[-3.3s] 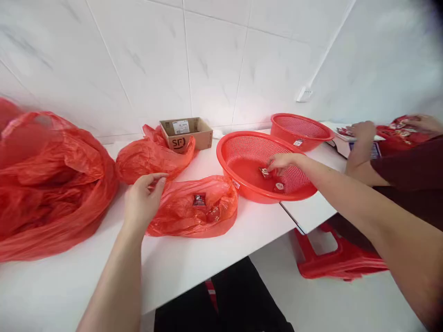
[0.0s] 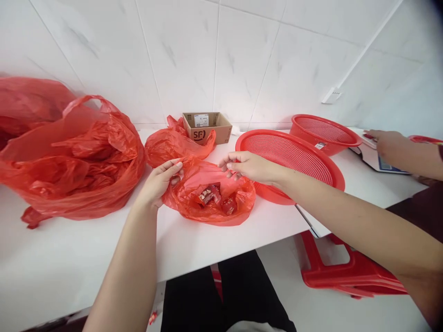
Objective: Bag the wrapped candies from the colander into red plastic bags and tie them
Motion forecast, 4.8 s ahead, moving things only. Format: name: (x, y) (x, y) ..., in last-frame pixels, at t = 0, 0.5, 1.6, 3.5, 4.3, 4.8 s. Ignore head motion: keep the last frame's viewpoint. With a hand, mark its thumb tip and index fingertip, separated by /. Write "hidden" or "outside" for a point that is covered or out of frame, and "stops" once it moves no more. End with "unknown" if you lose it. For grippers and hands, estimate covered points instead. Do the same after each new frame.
red plastic bag: (210, 194) (205, 195) (206, 197) (256, 238) (273, 250) (255, 248)
red and white wrapped candy: (231, 172) (211, 208) (211, 208) hidden hidden hidden
left hand: (185, 166)/(184, 166) (183, 165)/(185, 164) (188, 167)/(189, 167) (99, 144)/(36, 131) (111, 136)/(116, 156) (154, 148)/(150, 160)
right hand: (227, 168)/(221, 170) (232, 196)/(221, 192) (240, 211)/(232, 202) (327, 100)/(335, 81) (324, 40)/outside (284, 111)/(257, 15)

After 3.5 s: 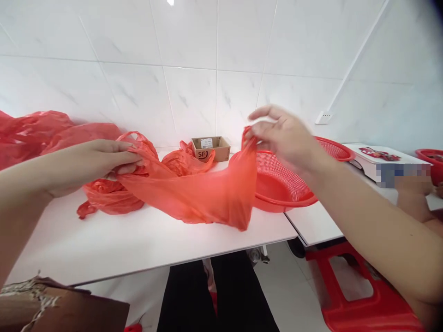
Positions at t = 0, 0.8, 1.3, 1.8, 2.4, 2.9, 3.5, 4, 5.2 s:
red plastic bag: (204, 196) (209, 199) (200, 200) (193, 200) (203, 210) (192, 200) (200, 227) (196, 201) hidden
left hand: (140, 155)/(120, 149) (145, 152)/(145, 162) (163, 156)/(162, 164) (145, 142)/(145, 147) (213, 147)/(211, 164) (204, 174)/(207, 180) (182, 179)/(191, 178) (157, 201)/(156, 213) unknown
right hand: (251, 130)/(251, 122) (224, 113)/(215, 91) (213, 138)/(204, 104) (217, 127)/(213, 120) (179, 132)/(178, 126) (207, 155)/(201, 150) (214, 172)/(213, 182) (236, 169)/(238, 177) (229, 204)/(228, 204)

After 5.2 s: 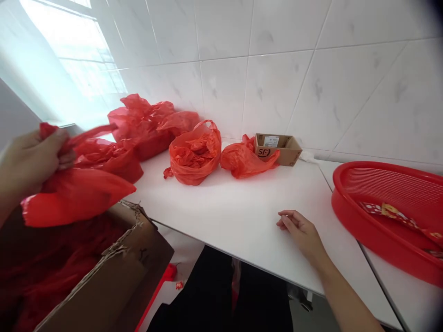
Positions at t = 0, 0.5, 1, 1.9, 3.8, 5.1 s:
red plastic bag: hidden hidden hidden hidden (315, 225) (272, 226)
crumpled red plastic bag bundle: (246, 159) (246, 159) (246, 159) (246, 170) (253, 153) (253, 153)
right hand: (282, 217)/(279, 216) (281, 218)/(278, 218) (278, 219)/(274, 219) (279, 217)/(272, 215) (327, 232)/(318, 229) (278, 250)/(281, 221)

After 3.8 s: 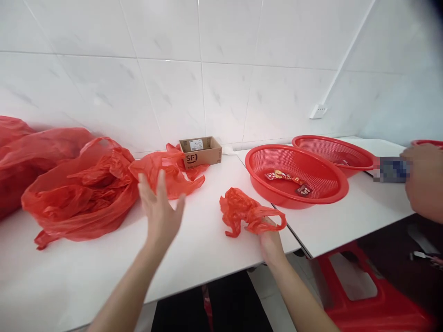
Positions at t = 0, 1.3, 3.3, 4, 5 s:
red plastic bag: (246, 212) (216, 233) (228, 233) (235, 241) (217, 221)
dark brown wrapped candy: (304, 190) (304, 190) hidden (264, 184) (219, 221)
left hand: (189, 199)/(166, 175) (213, 233)/(213, 232) (191, 227)/(191, 214) (208, 214)/(210, 203) (196, 207)/(190, 185)
right hand: (253, 214)/(248, 214) (228, 252)/(223, 222) (279, 211)/(277, 203) (265, 182)/(268, 179) (246, 189)/(244, 185)

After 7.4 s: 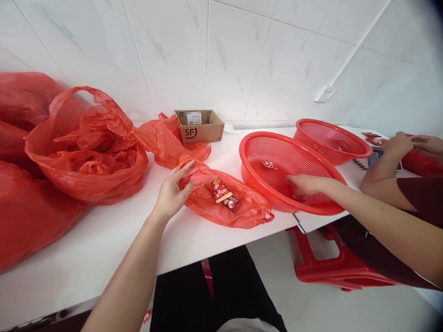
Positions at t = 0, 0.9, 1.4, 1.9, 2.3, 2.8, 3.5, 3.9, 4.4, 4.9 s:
red plastic bag: (225, 197) (223, 198) (222, 198) (220, 199) (218, 199) (214, 196) (208, 191) (207, 196) (213, 197) (215, 198)
red polka-dot candy packet: (269, 165) (268, 166) (268, 167) (243, 156) (203, 178) (206, 177) (216, 201) stops
right hand: (292, 196)/(288, 189) (235, 156)/(230, 145) (306, 138)/(301, 143) (241, 158)/(233, 160) (255, 174)/(248, 161) (205, 183)/(206, 171) (255, 197)/(252, 178) (283, 233)/(265, 224) (276, 175)/(268, 169) unknown

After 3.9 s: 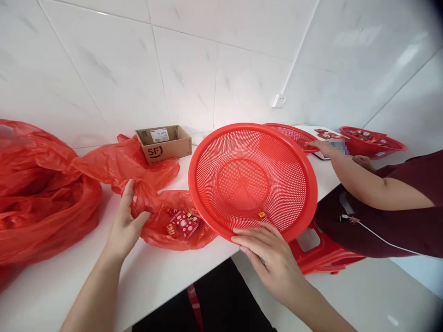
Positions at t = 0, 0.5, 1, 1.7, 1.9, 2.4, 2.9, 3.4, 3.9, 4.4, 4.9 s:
red plastic bag: (176, 219) (183, 220) (184, 220) (170, 219) (172, 223) (144, 212) (154, 221) (141, 259) (143, 299) (139, 280) (165, 282)
red plastic colander: (251, 183) (253, 172) stops
left hand: (151, 206)/(131, 180) (152, 208)/(132, 181) (151, 211)/(134, 181) (138, 212)/(111, 188) (117, 227)/(94, 212) outside outside unknown
right hand: (251, 245)/(232, 241) (243, 184)/(237, 178) unknown

